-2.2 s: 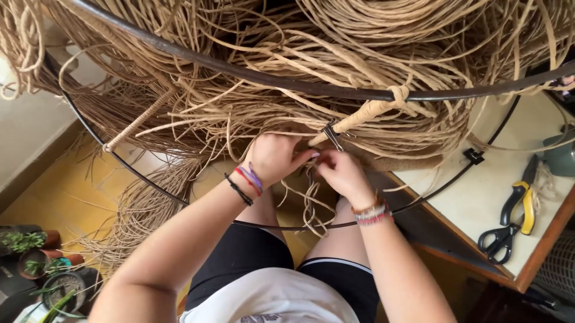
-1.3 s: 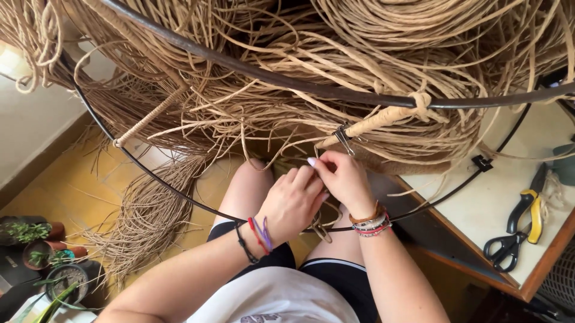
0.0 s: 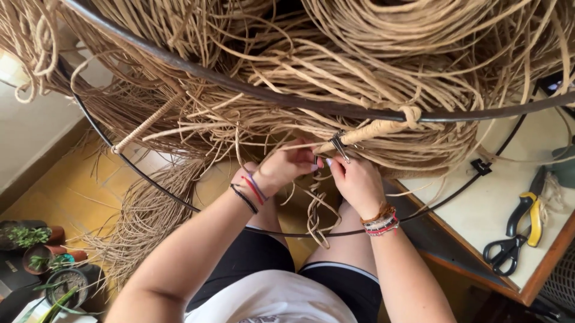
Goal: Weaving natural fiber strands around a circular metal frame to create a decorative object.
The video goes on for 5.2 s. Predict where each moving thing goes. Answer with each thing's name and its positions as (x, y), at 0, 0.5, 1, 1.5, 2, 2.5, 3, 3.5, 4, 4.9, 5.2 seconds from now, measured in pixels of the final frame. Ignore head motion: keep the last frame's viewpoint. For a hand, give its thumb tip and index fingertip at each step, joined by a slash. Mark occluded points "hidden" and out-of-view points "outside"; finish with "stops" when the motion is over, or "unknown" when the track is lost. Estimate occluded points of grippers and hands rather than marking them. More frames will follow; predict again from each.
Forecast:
black binder clip: (339, 144) (339, 144) (338, 141) (344, 173) (326, 158) (325, 155) (323, 152) (321, 151) (318, 156) stops
long tan fiber strand: (315, 202) (313, 198) (314, 198) (315, 201) (316, 201) (316, 202) (317, 200) (315, 197) (315, 192) (328, 190) (336, 204)
left hand: (317, 170)/(317, 151) (318, 162)/(316, 155) (318, 162)/(316, 149) (319, 171)/(318, 150) (318, 169)/(312, 148) (318, 170)/(313, 146) (316, 167)/(311, 146) (317, 166)/(310, 148) (294, 208)/(300, 188) (310, 206)/(307, 197) (317, 217)/(317, 208)
right hand: (332, 163)/(335, 168) (315, 151)/(320, 159) (338, 156)/(362, 137) (347, 182)/(354, 181) (337, 158)/(342, 160) (335, 158)/(340, 156) (334, 153)/(337, 150) (330, 153)/(333, 145) (341, 197)/(338, 191) (368, 195)/(366, 185) (360, 196)/(356, 192)

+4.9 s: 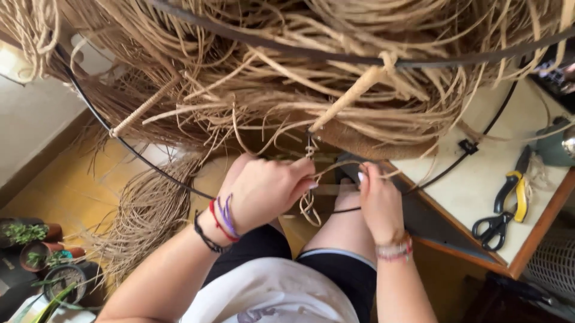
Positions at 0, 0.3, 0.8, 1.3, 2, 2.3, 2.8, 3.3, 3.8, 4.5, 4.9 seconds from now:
long tan fiber strand: (323, 171) (332, 185) (322, 189) (311, 187) (322, 186) (323, 176) (331, 179) (333, 183) (330, 179) (310, 186) (310, 182)
left hand: (306, 185)/(303, 176) (313, 196)/(314, 188) (303, 207)/(293, 192) (302, 210)/(297, 205) (329, 202)/(333, 186) (308, 191)/(305, 187) (316, 198)/(317, 191) (311, 192)/(310, 185) (318, 197)/(317, 190) (307, 210)/(288, 211) (294, 191)/(289, 185)
right hand: (364, 177)/(361, 167) (356, 178)/(352, 174) (366, 181)/(366, 158) (339, 201)/(330, 190) (340, 196)/(331, 176) (330, 195)/(348, 155) (348, 190)/(346, 179) (358, 183)/(355, 166) (341, 191)/(334, 178) (362, 184)/(363, 155) (331, 203)/(333, 176)

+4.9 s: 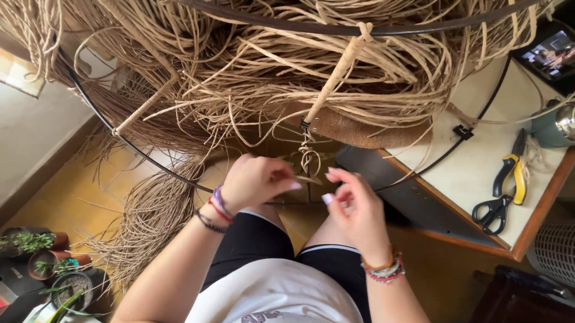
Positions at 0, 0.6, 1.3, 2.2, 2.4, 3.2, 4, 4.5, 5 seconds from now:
long tan fiber strand: (308, 177) (324, 184) (321, 182) (334, 165) (328, 175) (327, 183) (311, 175) (318, 175) (328, 171)
left hand: (293, 186)/(288, 180) (326, 189)/(320, 186) (323, 182)/(319, 178) (313, 178)/(312, 171) (327, 183)/(326, 177) (320, 188)/(324, 180) (304, 185)/(296, 177) (291, 186)/(303, 158) (333, 177)/(320, 180)
right hand: (329, 196)/(330, 169) (338, 187)/(332, 177) (336, 180)/(339, 151) (360, 168)/(355, 163) (332, 182)/(329, 159) (333, 186)/(325, 175) (317, 189)/(314, 170) (341, 186)/(335, 182) (330, 186)/(339, 155)

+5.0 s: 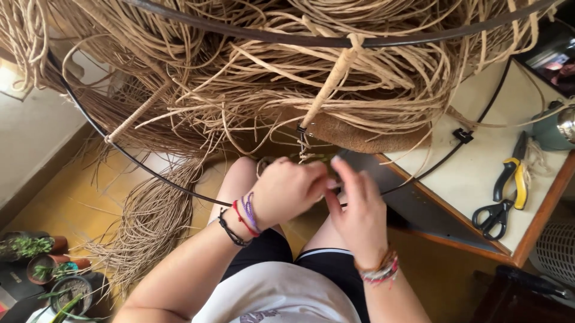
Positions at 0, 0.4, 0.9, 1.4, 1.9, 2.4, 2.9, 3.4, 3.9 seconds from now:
long tan fiber strand: (323, 175) (318, 166) (328, 178) (328, 167) (329, 169) (322, 183) (330, 167) (334, 162) (332, 179)
left hand: (328, 182)/(316, 185) (314, 176)/(305, 181) (319, 196)/(315, 200) (314, 184)/(310, 185) (316, 182)/(311, 179) (320, 194)/(320, 185) (316, 177)/(314, 174) (311, 176)/(308, 173) (322, 189)/(319, 183)
right hand: (326, 191)/(334, 159) (323, 179)/(329, 151) (342, 177)/(332, 169) (345, 177)/(347, 174) (332, 178)/(368, 143) (330, 186)/(328, 175) (342, 172)/(335, 162) (358, 173)/(360, 159) (331, 180)/(332, 155)

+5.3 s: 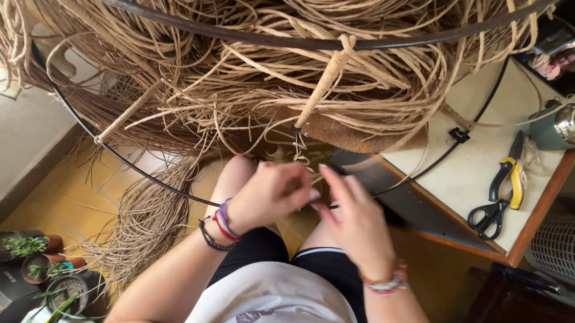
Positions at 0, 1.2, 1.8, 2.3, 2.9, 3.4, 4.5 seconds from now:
long tan fiber strand: (312, 175) (314, 172) (318, 180) (313, 176) (323, 187) (328, 187) (321, 184)
left hand: (310, 196)/(303, 195) (307, 187)/(302, 181) (313, 194)/(311, 185) (298, 189)/(294, 190) (325, 199)/(317, 200) (317, 203)/(313, 205) (313, 197)/(303, 197)
right hand: (321, 207)/(322, 166) (314, 189)/(322, 159) (320, 191)/(330, 163) (322, 180)/(343, 153) (324, 195)/(323, 182) (331, 177)/(327, 183) (334, 181)/(328, 176)

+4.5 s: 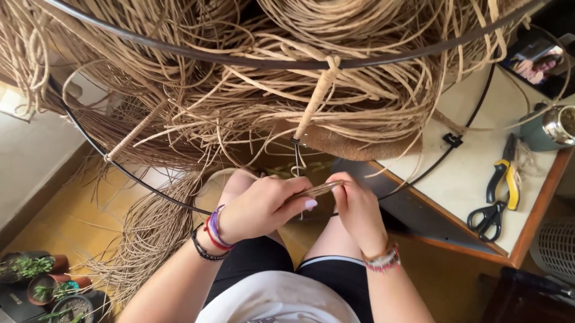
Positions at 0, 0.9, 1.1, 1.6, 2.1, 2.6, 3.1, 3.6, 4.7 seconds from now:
long tan fiber strand: (320, 189) (316, 172) (322, 187) (319, 176) (321, 186) (325, 172) (319, 187) (298, 175) (307, 173)
left hand: (312, 202)/(302, 203) (312, 197)/(303, 200) (302, 193)/(297, 201) (308, 192)/(305, 196) (304, 197)/(301, 200) (295, 186)/(293, 189) (310, 193)/(305, 195) (299, 200)/(288, 199) (307, 199)/(310, 188)
right hand: (333, 186)/(327, 182) (318, 198)/(314, 173) (339, 183)/(336, 176) (325, 192)/(325, 161) (339, 182)/(334, 176) (354, 175)/(357, 165) (322, 193)/(319, 174) (305, 207)/(302, 171) (311, 206)/(311, 168)

